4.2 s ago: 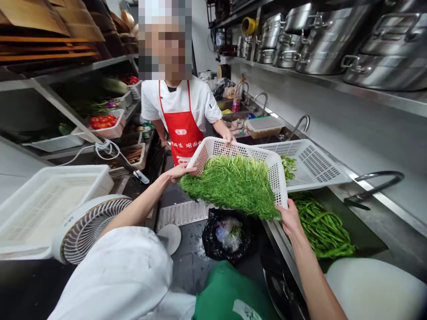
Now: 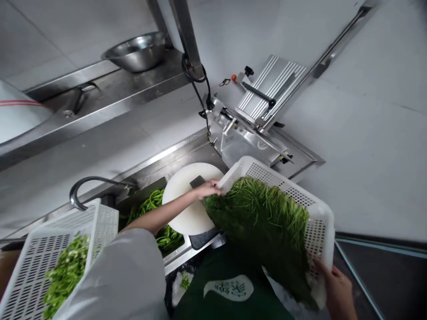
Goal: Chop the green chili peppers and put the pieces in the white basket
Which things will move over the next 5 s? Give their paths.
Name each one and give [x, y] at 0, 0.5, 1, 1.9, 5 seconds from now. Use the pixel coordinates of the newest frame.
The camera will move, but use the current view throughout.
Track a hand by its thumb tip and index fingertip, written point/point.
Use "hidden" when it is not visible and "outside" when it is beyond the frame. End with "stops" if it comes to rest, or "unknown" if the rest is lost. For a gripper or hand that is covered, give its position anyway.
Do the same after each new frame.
white perforated plastic basket: [274, 222] [276, 202] [258, 187] [255, 182] hidden
bunch of feathery green herbs: [264, 227] [266, 206] [249, 188] [247, 184] hidden
left hand: [219, 195]/[223, 193] [230, 167]/[231, 166] [278, 206]/[271, 179] [262, 181]/[261, 164] [247, 163]/[248, 162]

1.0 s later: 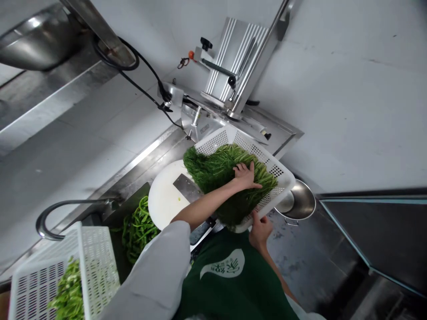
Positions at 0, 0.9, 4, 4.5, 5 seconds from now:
white perforated plastic basket: [240, 173] [236, 170] hidden [242, 174] [227, 160]
bunch of feathery green herbs: [230, 178] [227, 174] hidden [230, 177] [217, 167]
left hand: [261, 189]/[251, 163] [240, 168]/[237, 150] [226, 151]/[227, 150] [187, 154]/[192, 154] [179, 217]/[184, 216]
right hand: [253, 210]/[251, 218] [246, 203]/[246, 208] unknown

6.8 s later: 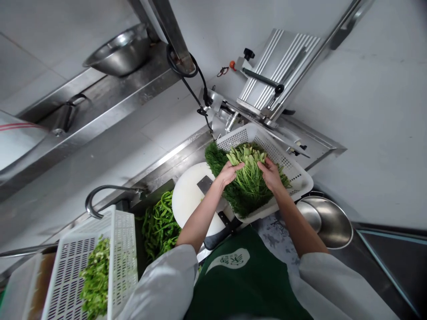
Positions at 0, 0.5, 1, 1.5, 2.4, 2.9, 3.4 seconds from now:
bunch of feathery green herbs: [247, 175] [248, 175] [248, 176] [244, 164] stops
black-handled cleaver: [207, 188] [207, 188] [207, 188] [207, 188] [216, 195] stops
left hand: [246, 164]/[244, 160] [248, 168]/[246, 162] [245, 165]/[242, 160] [239, 168]/[239, 175] [184, 242]/[184, 237] [177, 248]/[176, 242] [185, 250]/[183, 241]
right hand: [257, 161]/[256, 157] [251, 166]/[257, 153] [259, 160]/[257, 156] [271, 168]/[268, 163] [222, 223]/[230, 217] [223, 222]/[229, 217] [220, 223]/[232, 215]

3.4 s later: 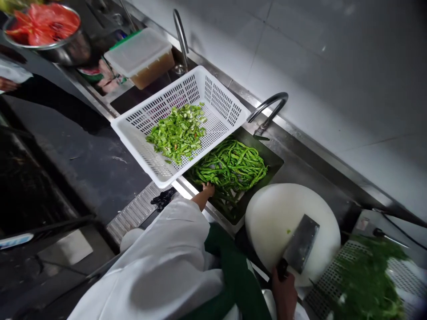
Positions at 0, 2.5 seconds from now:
white perforated plastic basket: [370, 280] outside
left hand: [213, 197]/[216, 187] [230, 203]/[235, 200]
right hand: [275, 267]/[283, 273] outside

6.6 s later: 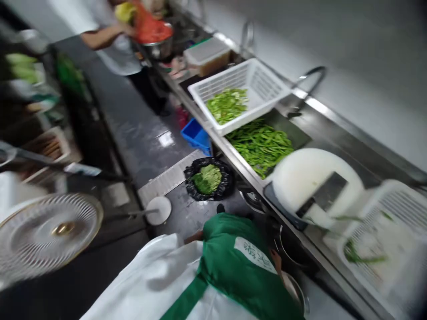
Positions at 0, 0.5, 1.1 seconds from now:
right hand: [267, 245]/[268, 249] [387, 304]/[378, 301] [351, 236]/[346, 231]

